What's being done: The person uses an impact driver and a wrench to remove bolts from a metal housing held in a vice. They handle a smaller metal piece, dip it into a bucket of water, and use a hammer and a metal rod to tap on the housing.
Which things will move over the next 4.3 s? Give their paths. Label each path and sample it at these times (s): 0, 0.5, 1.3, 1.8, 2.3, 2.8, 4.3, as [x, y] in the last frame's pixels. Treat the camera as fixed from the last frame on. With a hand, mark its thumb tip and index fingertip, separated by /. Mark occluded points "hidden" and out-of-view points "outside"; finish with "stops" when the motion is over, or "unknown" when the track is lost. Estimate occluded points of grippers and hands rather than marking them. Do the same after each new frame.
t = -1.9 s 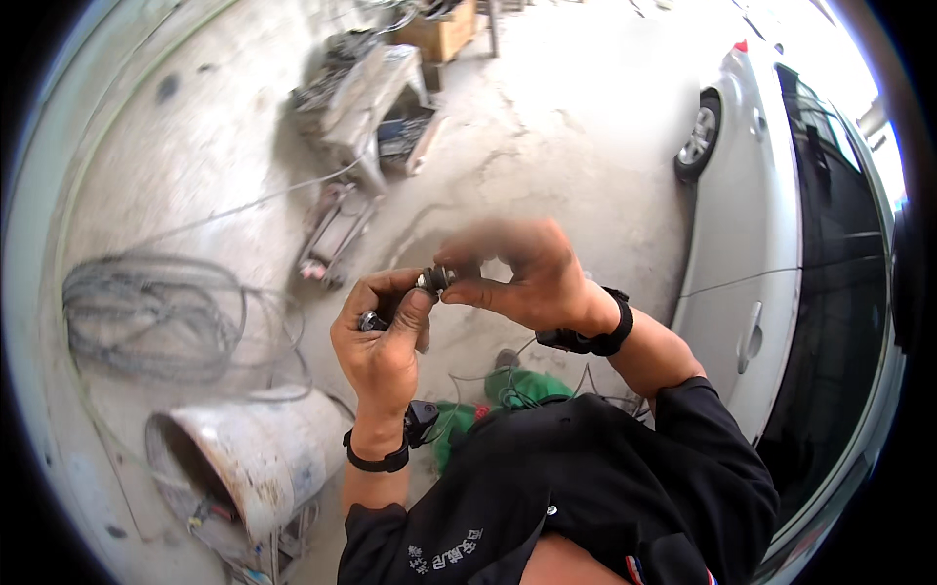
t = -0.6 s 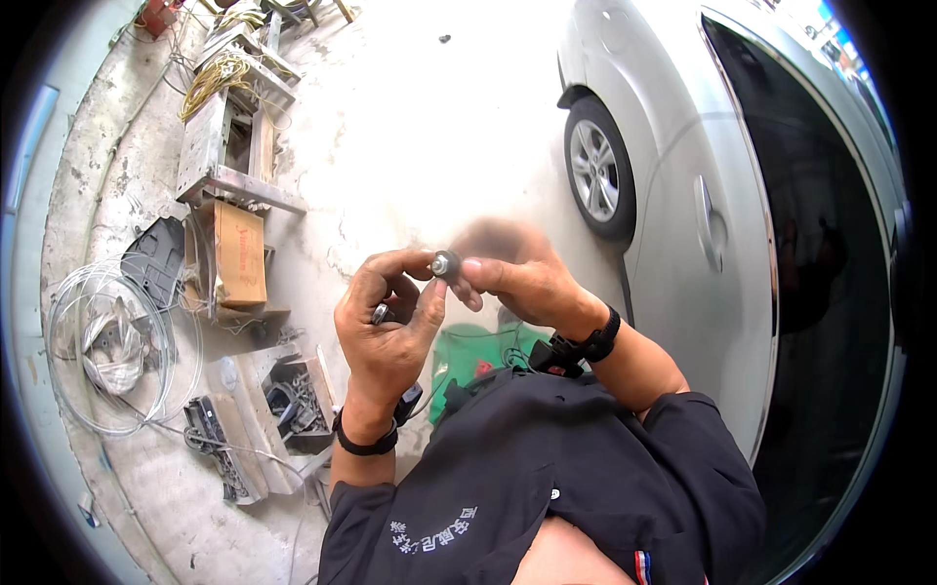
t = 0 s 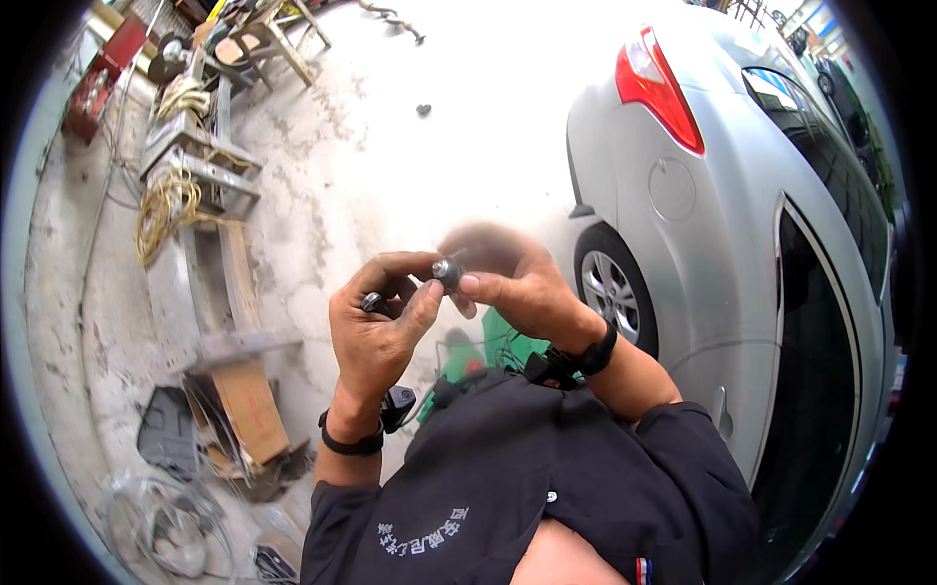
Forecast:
small round metal fitting: [447, 272] [398, 1] outside outside outside outside outside
small steel wrench: [375, 303] [358, 9] outside outside outside outside outside
left hand: [435, 284]/[430, 265] [393, 2]/[391, 3] outside outside outside outside outside
right hand: [463, 281]/[443, 251] [406, 6]/outside outside outside outside outside outside

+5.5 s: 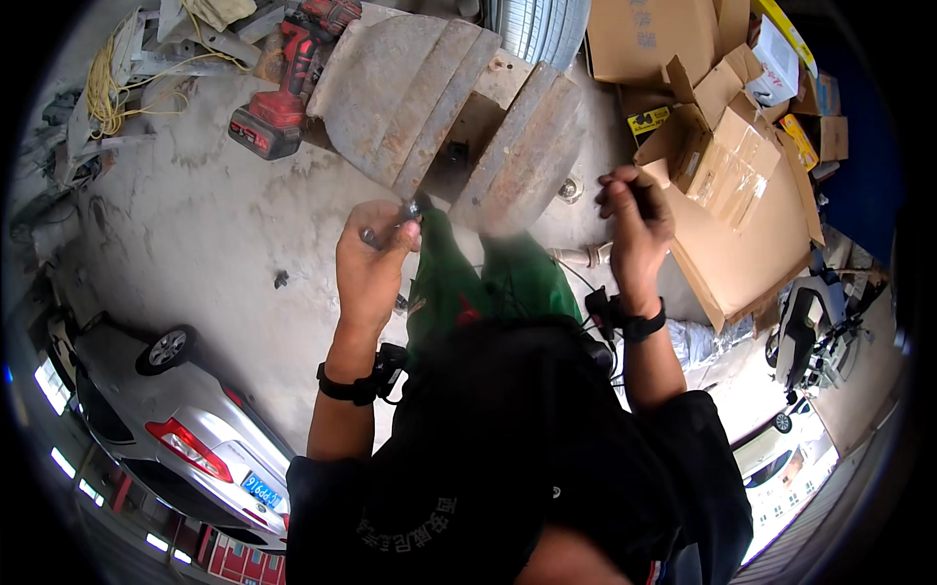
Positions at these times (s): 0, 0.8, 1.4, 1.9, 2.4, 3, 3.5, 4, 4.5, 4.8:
small round metal fitting: [411, 212] [411, 210] [420, 193] [410, 206] [409, 213] [409, 198] [408, 219] [414, 195] [409, 211] [417, 210]
small steel wrench: [373, 240] [386, 256] [384, 239] [379, 253] [382, 256] [378, 245] [379, 259] [381, 240] [381, 256] [377, 241]
steel vice handle bar: [570, 190] [572, 197] [549, 284] [614, 115] [568, 199] [642, 155] [574, 207] [529, 280] [585, 117] [575, 196]
right hand: [612, 187]/[613, 171] [518, 206]/[517, 192] [530, 324]/[541, 291] [645, 63]/[673, 47] [510, 225]/[497, 212] [633, 129]/[634, 153] [535, 150]/[535, 138] [499, 341]/[498, 317] [586, 76]/[607, 97] [516, 178]/[517, 170]

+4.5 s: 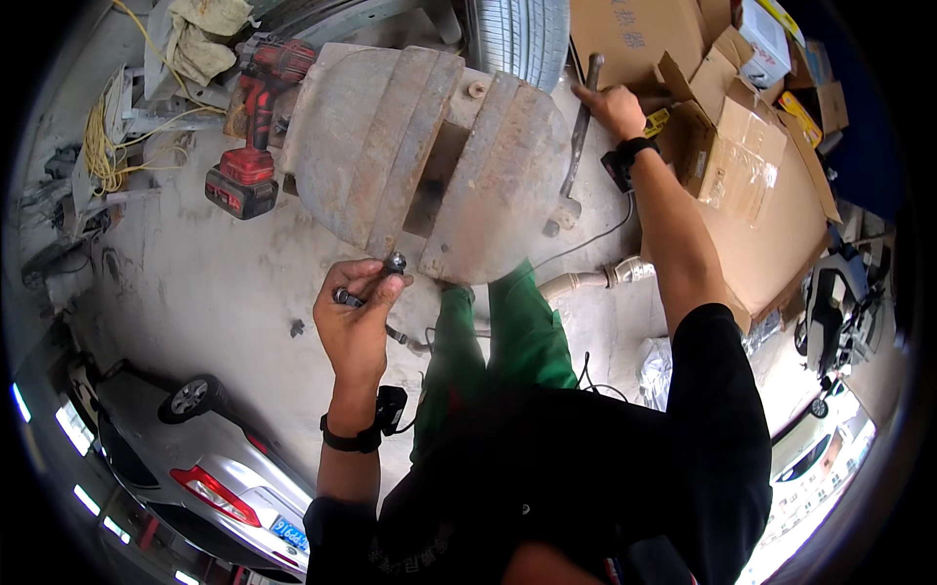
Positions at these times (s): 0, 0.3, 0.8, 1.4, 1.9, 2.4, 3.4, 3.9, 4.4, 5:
small steel wrench: [369, 316] [362, 301] [369, 300] [377, 299] [377, 313] [377, 321] [380, 321] [379, 316] [367, 295] [365, 296]
steel vice handle bar: [580, 132] [583, 218] [517, 313] [632, 131] [583, 224] [503, 290] [593, 222] [568, 197] [517, 326] [634, 165]
left hand: [393, 277]/[377, 268] [404, 280]/[385, 267] [428, 245]/[439, 191] [406, 277]/[394, 259] [406, 279]/[382, 268] [400, 280]/[379, 271] [399, 285]/[380, 282] [401, 275]/[382, 273] [404, 265]/[387, 262] [407, 271]/[386, 269]
right hand: [575, 87]/[601, 106] [518, 206]/[519, 198] [516, 369]/[491, 345] [672, 92]/[692, 98] [571, 124]/[561, 117] [494, 325]/[476, 318] [557, 120]/[564, 112] [491, 285]/[480, 275] [514, 395]/[489, 368] [712, 149]/[656, 165]

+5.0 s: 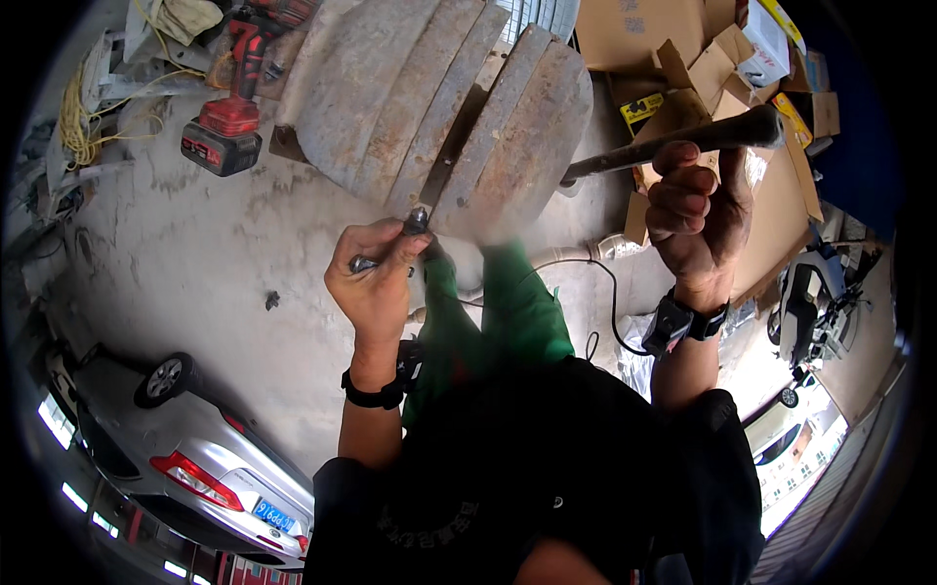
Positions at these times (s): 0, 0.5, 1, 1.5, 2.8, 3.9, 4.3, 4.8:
small steel wrench: [369, 266] [372, 272] [371, 267] [383, 250] [479, 335] [507, 262] hidden hidden
steel vice handle bar: [669, 146] [601, 68] [580, 178] [499, 234] [527, 267] [578, 60] [581, 126] [568, 198]
left hand: [417, 238]/[393, 236] [419, 244]/[396, 241] [417, 239]/[396, 236] [429, 228]/[405, 222] [500, 329]/[486, 318] [531, 240]/[505, 236] [509, 242]/[492, 264] [509, 278]/[515, 298]
right hand: [741, 142]/[694, 149] [588, 56]/[574, 57] [532, 195]/[510, 200] [494, 234]/[493, 223] [498, 328]/[491, 336] [572, 60]/[572, 38] [579, 89]/[585, 91] [552, 134]/[558, 137]

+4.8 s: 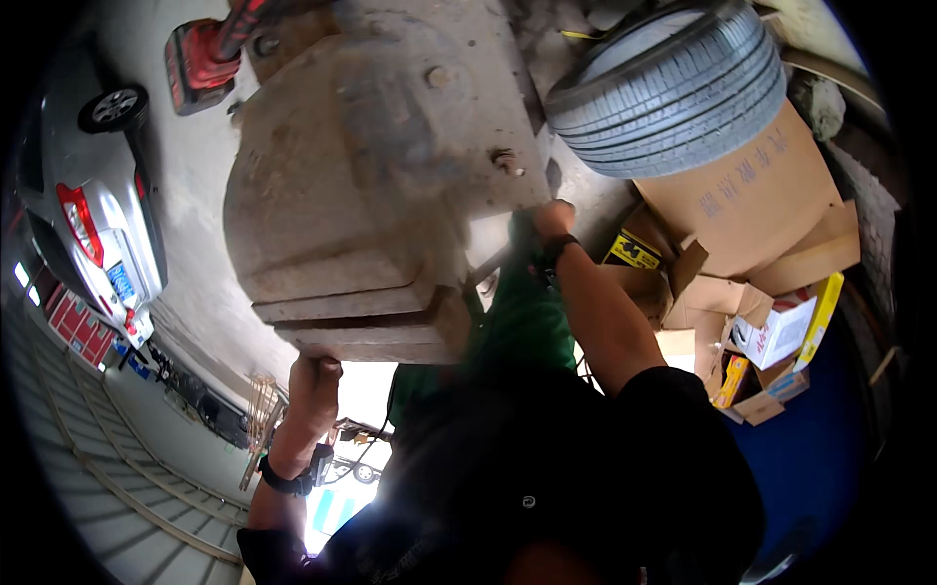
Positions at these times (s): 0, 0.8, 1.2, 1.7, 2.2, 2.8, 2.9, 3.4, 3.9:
small steel wrench: hidden hidden [316, 365] [311, 338] [324, 295] [326, 286] [343, 290] [345, 281] [346, 276]
steel vice handle bar: [495, 263] [485, 258] [601, 241] hidden hidden hidden hidden hidden hidden
left hand: [331, 357]/[337, 356] [324, 362]/[332, 365] [309, 341]/[309, 328] [298, 319]/[299, 310] [302, 302]/[299, 289] [313, 323]/[305, 287] [334, 319]/[315, 281] [342, 315]/[313, 274] [348, 323]/[313, 269]
right hand: [538, 208]/[541, 213] [503, 196]/[497, 192] [608, 224]/[601, 221] [312, 350]/[325, 331] [336, 308]/[338, 288] [335, 302]/[338, 270] [338, 298]/[342, 268] [332, 298]/[338, 271] [330, 287]/[337, 263]

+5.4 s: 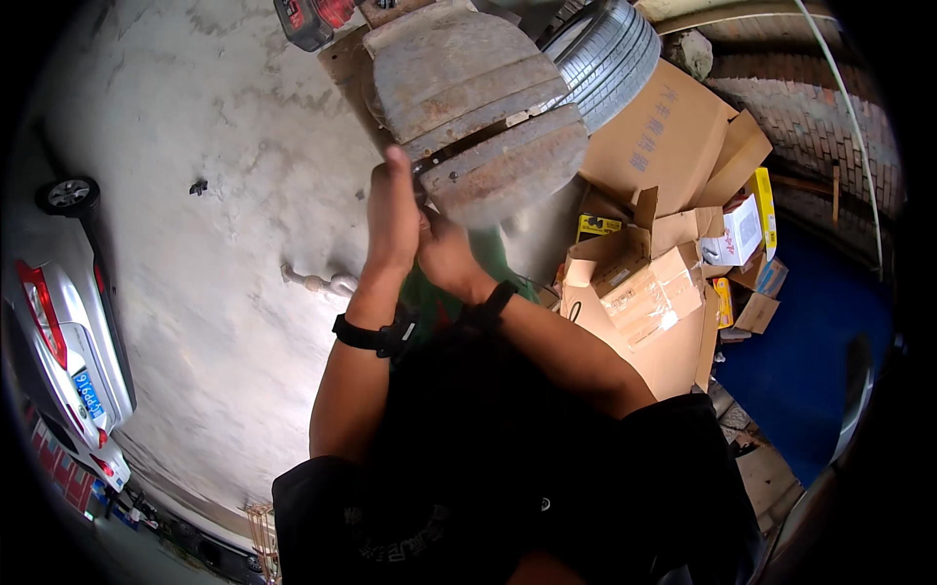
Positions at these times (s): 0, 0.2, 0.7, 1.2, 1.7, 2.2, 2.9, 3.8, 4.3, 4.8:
small round metal fitting: [420, 167] [420, 167] [420, 167] [420, 167] [420, 167] [420, 167] [410, 179] [403, 180] [399, 191] [404, 180]
small steel wrench: [425, 205] [408, 205] [408, 222] [398, 220] [397, 216] [396, 215] [410, 208] [401, 221] stops
left hand: [387, 147]/[410, 154] [359, 90]/[386, 103] [374, 92]/[384, 109] [376, 92]/[376, 115] [378, 88]/[377, 113] [373, 85]/[390, 116] [400, 188]/[410, 188] [394, 188]/[406, 202] [376, 195]/[392, 190] [386, 179]/[403, 196]
right hand: [406, 218]/[408, 214] [408, 210]/[409, 215] [400, 218]/[399, 218] [399, 217]/[402, 238] [402, 219]/[401, 240] [394, 224]/[400, 245] [412, 216]/[407, 201] [555, 195]/[544, 199] [583, 151]/[578, 160] [711, 227]/[673, 263]

